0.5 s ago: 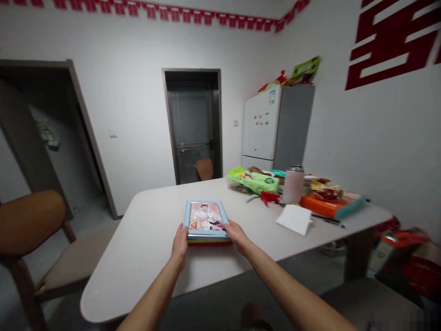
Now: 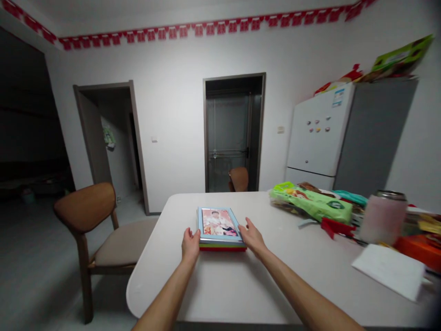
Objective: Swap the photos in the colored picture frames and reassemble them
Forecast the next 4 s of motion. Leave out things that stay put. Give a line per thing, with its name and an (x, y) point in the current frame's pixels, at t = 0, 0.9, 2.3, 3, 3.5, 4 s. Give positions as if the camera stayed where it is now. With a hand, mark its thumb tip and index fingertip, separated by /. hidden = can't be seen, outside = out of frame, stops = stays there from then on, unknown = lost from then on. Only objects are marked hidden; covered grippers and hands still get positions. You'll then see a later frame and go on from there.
light blue picture frame: (218, 224) (212, 225) (254, 310) (237, 309) (232, 311) (231, 311)
lime green picture frame: (222, 245) (217, 231) stops
red picture frame: (223, 249) (216, 259) stops
brown backing board with stand: hidden hidden outside (234, 320) (224, 320) (223, 320)
left hand: (199, 226)/(194, 223) (194, 209)/(213, 237) outside (213, 319)/(209, 285) (208, 319)/(203, 282) (208, 315)/(204, 282)
right hand: (239, 225)/(242, 217) (229, 209)/(227, 238) (284, 294)/(267, 274) (257, 297)/(247, 289) (227, 270)/(224, 274) (213, 293)/(212, 280)

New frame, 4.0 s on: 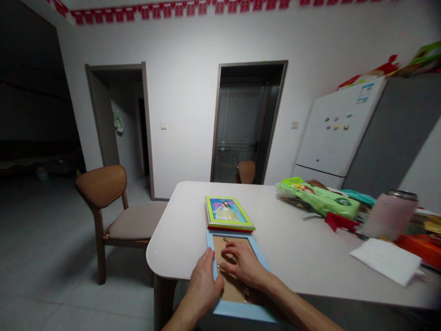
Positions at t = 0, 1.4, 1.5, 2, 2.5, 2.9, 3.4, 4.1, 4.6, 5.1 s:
light blue picture frame: (239, 272) (254, 285) (254, 285) (246, 272) (251, 270) (254, 271) (257, 272) (256, 273) (252, 276) (249, 273)
brown backing board with stand: (238, 272) (238, 260) (228, 259) (188, 262) stops
pink portrait photo with cream paper insert: (229, 202) (229, 202) (229, 202) (229, 202) (250, 261) (213, 257) (216, 267) (216, 238) (260, 271) (247, 266)
left hand: (218, 275)/(214, 251) (215, 247)/(213, 243) (204, 244)/(202, 243) (170, 250)/(167, 242) (274, 306)/(264, 261) (200, 262)/(198, 246) (200, 286)/(196, 268) (208, 251)/(211, 241) (227, 325)/(225, 278) (229, 327)/(230, 293)
right hand: (223, 260)/(221, 251) (237, 261)/(228, 246) (235, 255)/(228, 241) (266, 262)/(264, 247) (267, 251)/(267, 231) (274, 258)/(264, 248) (271, 259)/(268, 258) (236, 262)/(229, 267) (272, 256)/(261, 247) (257, 252)/(253, 253)

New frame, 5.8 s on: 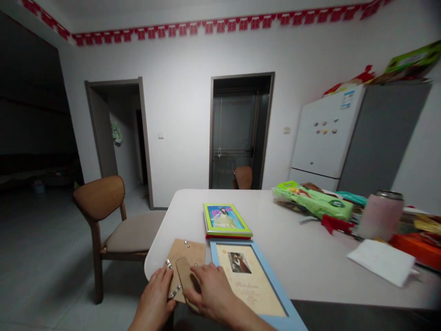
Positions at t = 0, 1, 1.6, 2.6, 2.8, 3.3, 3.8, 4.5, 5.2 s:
light blue picture frame: (247, 280) (243, 276) (245, 276) (242, 281) (242, 281) (245, 280) (243, 278) (245, 279) (268, 260)
brown backing board with stand: (185, 269) (247, 276) (249, 276) (235, 279) (234, 280) (246, 276) (248, 276) (256, 277) (294, 265)
left hand: (168, 301)/(171, 270) (241, 311)/(239, 297) outside/(241, 298) outside/(240, 293) outside/(242, 303) outside/(242, 299) outside/(239, 294) outside/(240, 299) (287, 310)/(279, 293)
right hand: (192, 287)/(194, 270) (264, 296)/(252, 281) (262, 267)/(257, 270) (232, 244)/(233, 245) (230, 252)/(231, 256) (226, 274)/(224, 280) (255, 311)/(247, 314) (261, 311)/(248, 313) (276, 288)/(256, 287)

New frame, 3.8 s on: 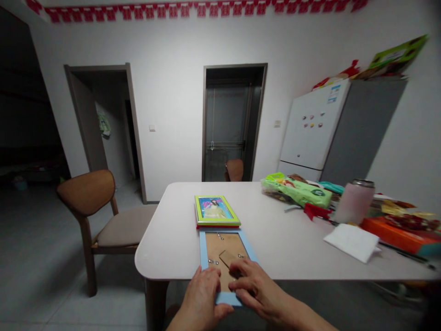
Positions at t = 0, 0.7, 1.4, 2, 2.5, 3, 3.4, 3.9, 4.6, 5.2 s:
light blue picture frame: (228, 264) (230, 264) (252, 246) (287, 244) stops
lime green picture frame: (216, 210) (216, 210) (216, 210) (216, 210) (216, 210) (213, 212) (233, 225) (229, 265) (225, 266) (220, 265)
brown backing board with stand: (227, 260) (229, 261) (248, 244) hidden hidden hidden hidden hidden hidden hidden
brown backing board with stand: hidden hidden hidden hidden hidden hidden hidden (229, 265) (225, 266) (218, 265)
left hand: (231, 314)/(225, 279) (229, 317)/(225, 283) (266, 290)/(260, 274) (273, 271)/(268, 250) (264, 259)/(256, 244) (212, 222)/(213, 224) (234, 257)/(230, 235) (242, 296)/(247, 283) (202, 275)/(197, 250) (200, 275)/(195, 251)
right hand: (239, 293)/(231, 295) (245, 292)/(232, 295) (258, 271)/(240, 271) (310, 245)/(307, 237) (293, 234)/(289, 231) (221, 232)/(218, 227) (244, 227)/(239, 216) (248, 263)/(236, 254) (237, 254)/(233, 254) (211, 236)/(211, 240)

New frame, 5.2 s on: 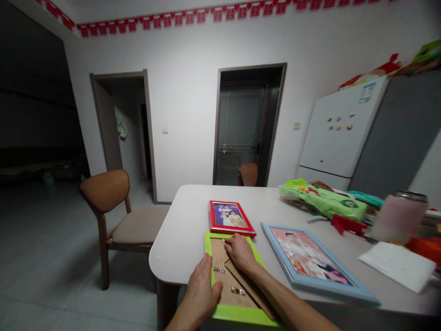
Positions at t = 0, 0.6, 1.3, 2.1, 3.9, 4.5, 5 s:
lime green picture frame: (238, 275) (238, 273) (239, 272) (251, 283) hidden (252, 280) (252, 280)
brown backing board with stand: (236, 275) (237, 272) (238, 272) (212, 256) (179, 264) stops
blue photo of woman in gown with cream paper insert: hidden hidden hidden (252, 274) (212, 270) (211, 265) (218, 236)
left hand: (217, 283)/(211, 257) (215, 281)/(210, 254) (217, 281)/(210, 254) (197, 246)/(199, 253) (190, 285)/(191, 269) (202, 304)/(214, 271) (205, 272)/(209, 250)
right hand: (227, 243)/(227, 247) (218, 263)/(217, 259) (246, 280)/(243, 264) (244, 258)/(239, 249) unknown

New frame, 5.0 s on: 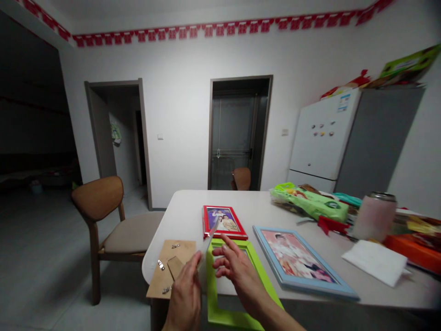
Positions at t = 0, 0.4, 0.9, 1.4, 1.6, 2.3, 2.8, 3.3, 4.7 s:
brown backing board with stand: (172, 268) (172, 268) (172, 268) (172, 268) (172, 268) (188, 262) (236, 276) (237, 275) (233, 267)
blue photo of woman in gown with cream paper insert: (209, 240) (242, 275) (241, 275) (239, 276) (239, 276) (242, 274) hidden hidden hidden
left hand: (197, 277)/(201, 254) (215, 275)/(209, 258) (224, 312)/(220, 277) (231, 324)/(225, 286) (208, 319)/(206, 277) (177, 290)/(183, 271) (228, 313)/(228, 292) outside/(230, 292) outside/(231, 292)
right hand: (222, 247)/(220, 238) (254, 256)/(246, 249) (248, 254)/(240, 248) (240, 255)/(246, 256) (240, 257)/(247, 255) (207, 284)/(200, 261) (255, 298)/(246, 282) (253, 271)/(247, 269) (223, 278)/(217, 283)

